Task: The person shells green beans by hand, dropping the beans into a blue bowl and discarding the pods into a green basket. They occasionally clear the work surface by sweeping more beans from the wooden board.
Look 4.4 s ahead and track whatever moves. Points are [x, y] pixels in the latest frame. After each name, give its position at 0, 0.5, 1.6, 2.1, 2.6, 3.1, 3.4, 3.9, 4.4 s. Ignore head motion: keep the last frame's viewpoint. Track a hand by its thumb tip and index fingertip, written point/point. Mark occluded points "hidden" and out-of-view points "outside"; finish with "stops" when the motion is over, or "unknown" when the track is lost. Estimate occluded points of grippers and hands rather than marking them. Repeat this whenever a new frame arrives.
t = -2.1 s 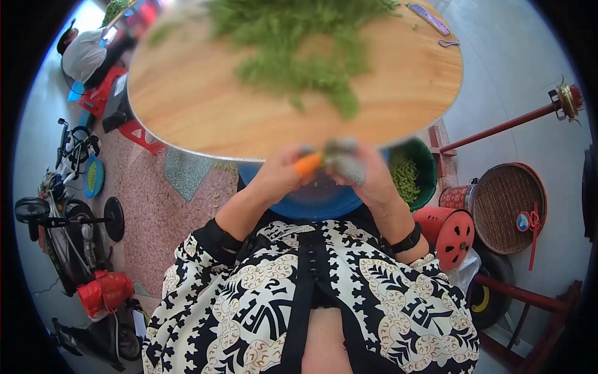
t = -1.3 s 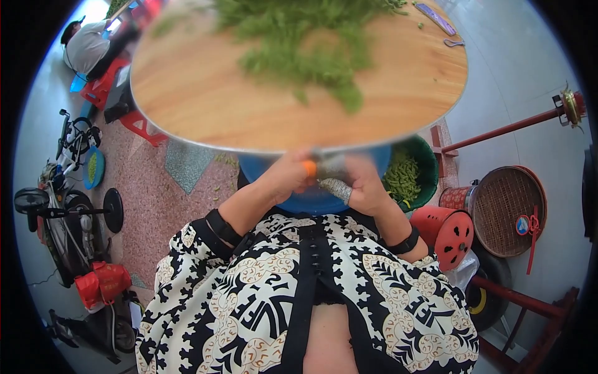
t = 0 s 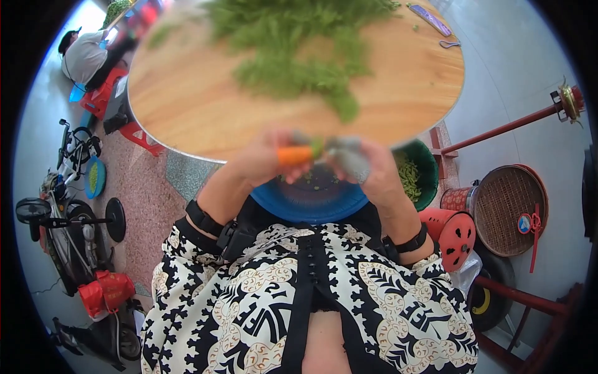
green bean pod: [318, 148] [320, 165] [322, 159] [316, 184] hidden hidden hidden hidden hidden
green bean pod: hidden hidden hidden hidden hidden hidden hidden [285, 128] [306, 178]
left hand: [310, 150]/[311, 156] [313, 176]/[308, 177] [314, 158]/[315, 159] [309, 189]/[315, 182] [301, 110]/[304, 101] [291, 97]/[294, 89] [263, 93]/[263, 84] [280, 134]/[285, 128] [295, 189]/[294, 179]
right hand: [338, 158]/[332, 150] [329, 175]/[323, 166] [328, 170]/[324, 163] [328, 192]/[326, 188] [413, 184]/[416, 179] [366, 118]/[368, 104] [315, 108]/[317, 99] [303, 134]/[299, 128] [313, 194]/[308, 189]

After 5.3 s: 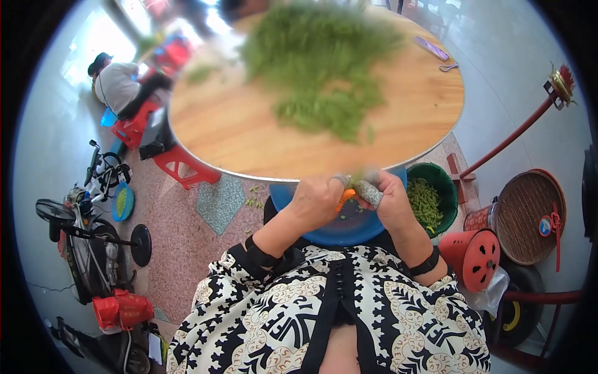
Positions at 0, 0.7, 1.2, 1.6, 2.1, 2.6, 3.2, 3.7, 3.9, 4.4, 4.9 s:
green bean pod: [355, 180] [369, 171] [355, 191] [343, 193] hidden hidden hidden hidden hidden hidden hidden
green bean pod: hidden hidden hidden hidden [349, 133] [358, 133] [360, 149] [358, 150] [356, 154] [357, 157] [355, 160]
left hand: [350, 193]/[338, 188] [363, 175]/[364, 185] [354, 188]/[354, 197] [339, 196]/[345, 195] [346, 148]/[345, 141] [352, 137]/[353, 139] [351, 150]/[349, 149] [350, 150]/[348, 150] [347, 167]/[341, 158] [346, 168]/[347, 160] [354, 164]/[351, 168]
right hand: [358, 185]/[357, 186] [371, 177]/[368, 177] [360, 198]/[359, 196] [355, 197]/[356, 195] [425, 185]/[424, 179] [385, 154]/[378, 146] [364, 160]/[360, 157] [358, 159]/[357, 157] [360, 161]/[357, 159] [359, 166]/[356, 164] [360, 169]/[358, 166]

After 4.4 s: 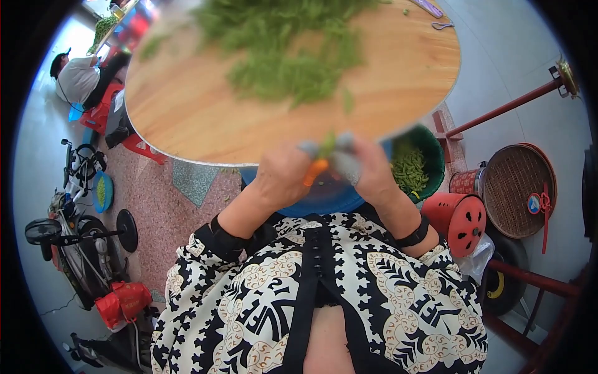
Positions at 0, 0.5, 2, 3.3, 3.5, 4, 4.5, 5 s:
green bean pod: [328, 147] [325, 150] [310, 158] hidden hidden hidden hidden hidden
left hand: [314, 159]/[315, 150] [324, 156]/[320, 159] [311, 157]/[312, 155] [273, 186]/[272, 180] [280, 185]/[280, 180] [265, 124]/[269, 119] [256, 119]/[260, 113] [258, 117]/[262, 112]
right hand: [331, 160]/[326, 156] [332, 162]/[329, 158] [323, 175]/[321, 169] [329, 162]/[328, 158] [341, 162]/[339, 155] [369, 157]/[369, 151] [342, 149]/[343, 144] [328, 143]/[330, 141]

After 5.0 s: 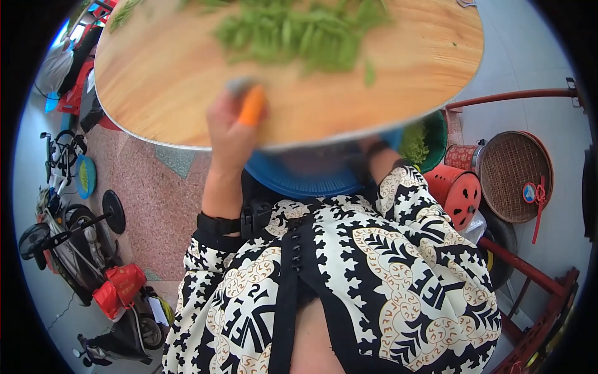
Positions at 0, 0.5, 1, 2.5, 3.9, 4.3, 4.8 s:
green bean pod: hidden hidden hidden [333, 142] [331, 160] [331, 154] [326, 158]
left hand: [259, 91]/[264, 84] [261, 97]/[266, 89] [249, 60]/[249, 49] [320, 158]/[321, 143] [333, 156]/[329, 153] [327, 150]/[329, 149] [323, 163]/[328, 148]
right hand: [335, 115]/[337, 112] [421, 145]/[427, 136] [414, 157]/[410, 150] [334, 148]/[329, 148] [338, 167]/[333, 166] [341, 169]/[342, 163] [346, 171]/[341, 160]

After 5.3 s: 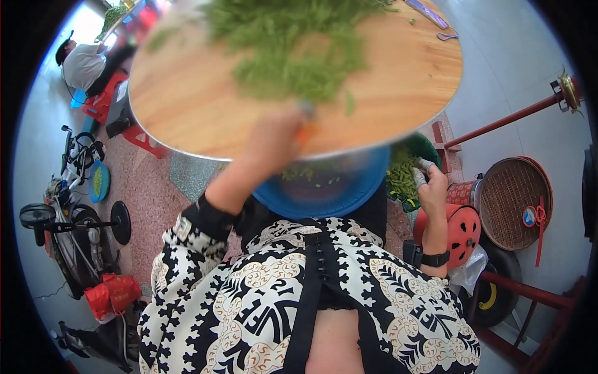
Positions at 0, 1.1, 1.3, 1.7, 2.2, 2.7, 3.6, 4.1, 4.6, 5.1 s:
green bean pod: hidden hidden hidden [310, 124] [317, 140] [321, 144] [319, 149] [317, 152] [311, 159] [308, 166]
left hand: [313, 125]/[311, 115] [298, 104]/[289, 96] [288, 81]/[280, 78] [303, 124]/[306, 120] [309, 154]/[302, 142] [309, 159]/[301, 148] [319, 166]/[312, 155] [315, 155]/[314, 154] [315, 164]/[313, 165] [306, 162]/[312, 162]
right hand: [415, 171]/[419, 161] [329, 153]/[325, 138] [325, 153]/[321, 136] [324, 133]/[318, 122] [329, 151]/[321, 143] [326, 155]/[320, 149] [322, 159]/[319, 157] [322, 163]/[321, 163] [320, 171]/[319, 167] [324, 176]/[324, 171]

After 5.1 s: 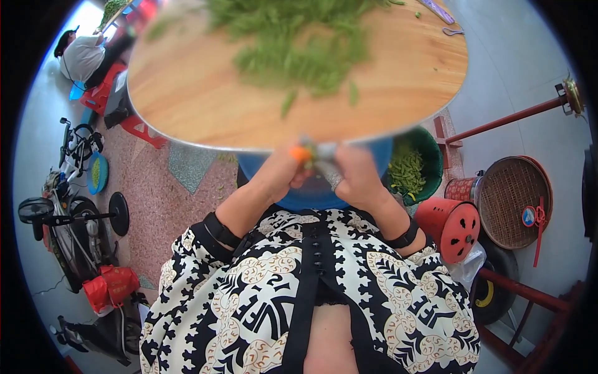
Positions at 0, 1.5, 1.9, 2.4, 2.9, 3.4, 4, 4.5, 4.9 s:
green bean pod: [289, 102] [327, 125] [327, 128] [327, 130] [328, 132] [329, 136] [319, 144] [323, 148] [323, 157]
left hand: [309, 152]/[315, 151] [317, 136]/[314, 123] [318, 150]/[318, 153] [322, 150]/[323, 162] [315, 148]/[306, 138] [321, 140]/[321, 146] [320, 151]/[317, 152] [324, 160]/[318, 153] [319, 159]/[322, 163]
right hand: [327, 167]/[328, 161] [332, 136]/[326, 131] [336, 144]/[327, 135] [330, 151]/[325, 138] [330, 144]/[326, 138] [329, 150]/[327, 145] [333, 149]/[326, 145] [332, 157]/[325, 149] [334, 161]/[325, 150]

